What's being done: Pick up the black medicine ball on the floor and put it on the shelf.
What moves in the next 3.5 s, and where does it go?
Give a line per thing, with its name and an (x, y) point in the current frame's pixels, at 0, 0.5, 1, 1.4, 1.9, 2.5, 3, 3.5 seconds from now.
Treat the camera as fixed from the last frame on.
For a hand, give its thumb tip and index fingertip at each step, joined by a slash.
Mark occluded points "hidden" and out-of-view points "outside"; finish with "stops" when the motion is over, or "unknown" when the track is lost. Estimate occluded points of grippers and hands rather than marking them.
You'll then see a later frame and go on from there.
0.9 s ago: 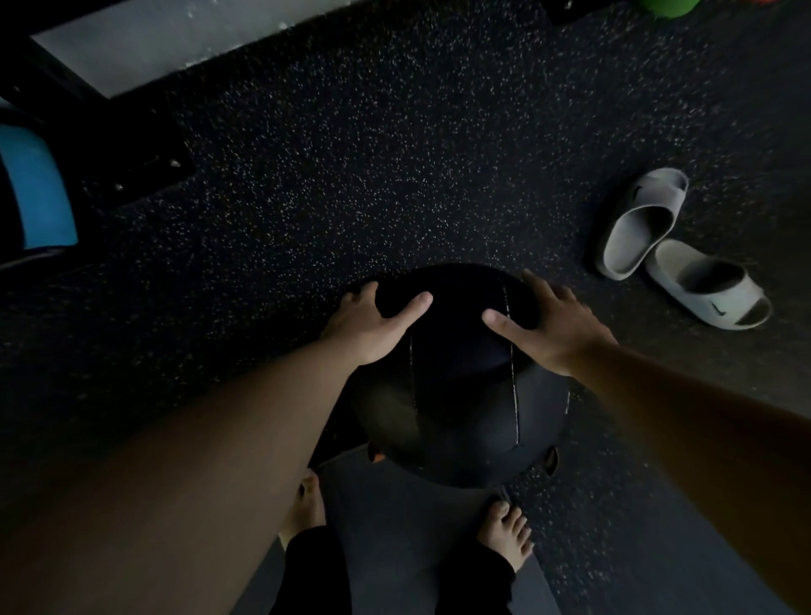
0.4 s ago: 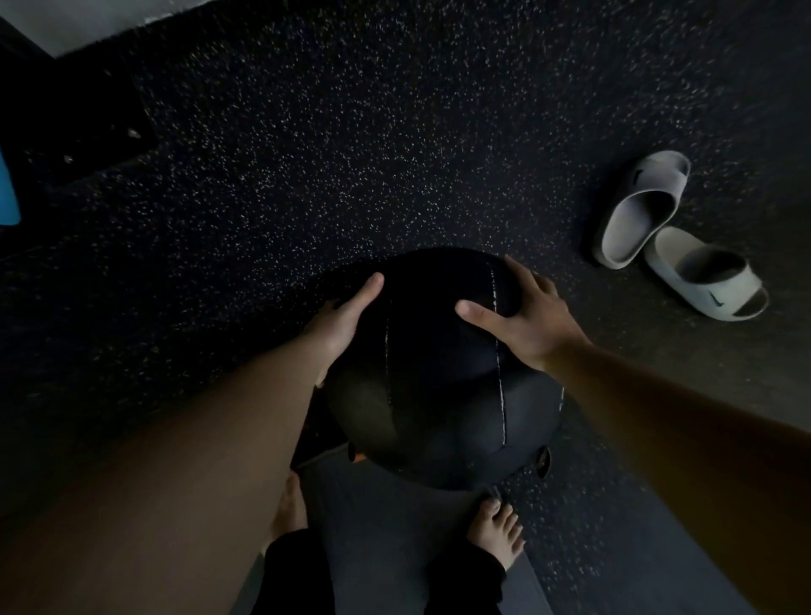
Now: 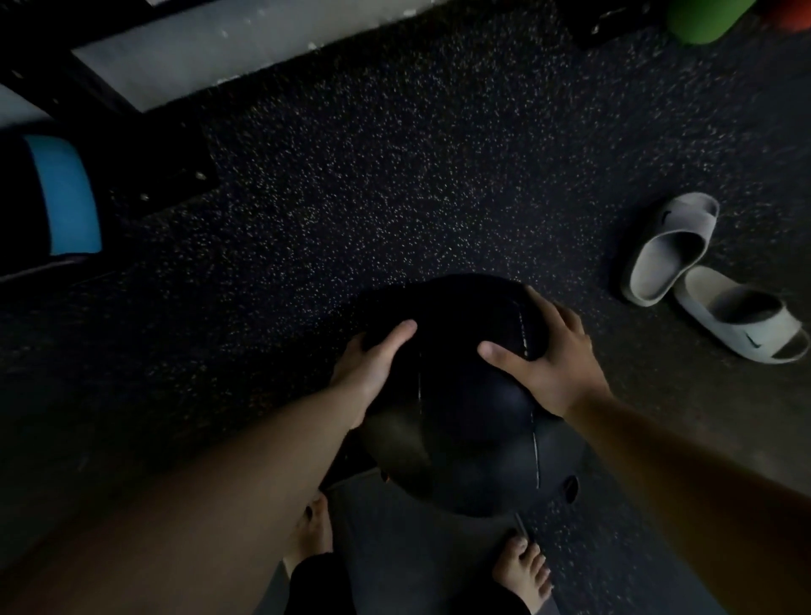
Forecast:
black medicine ball with white stitching: (470, 394) (371, 230) hidden hidden hidden hidden hidden hidden
right hand: (482, 345)/(526, 283) (384, 59)/outside unknown

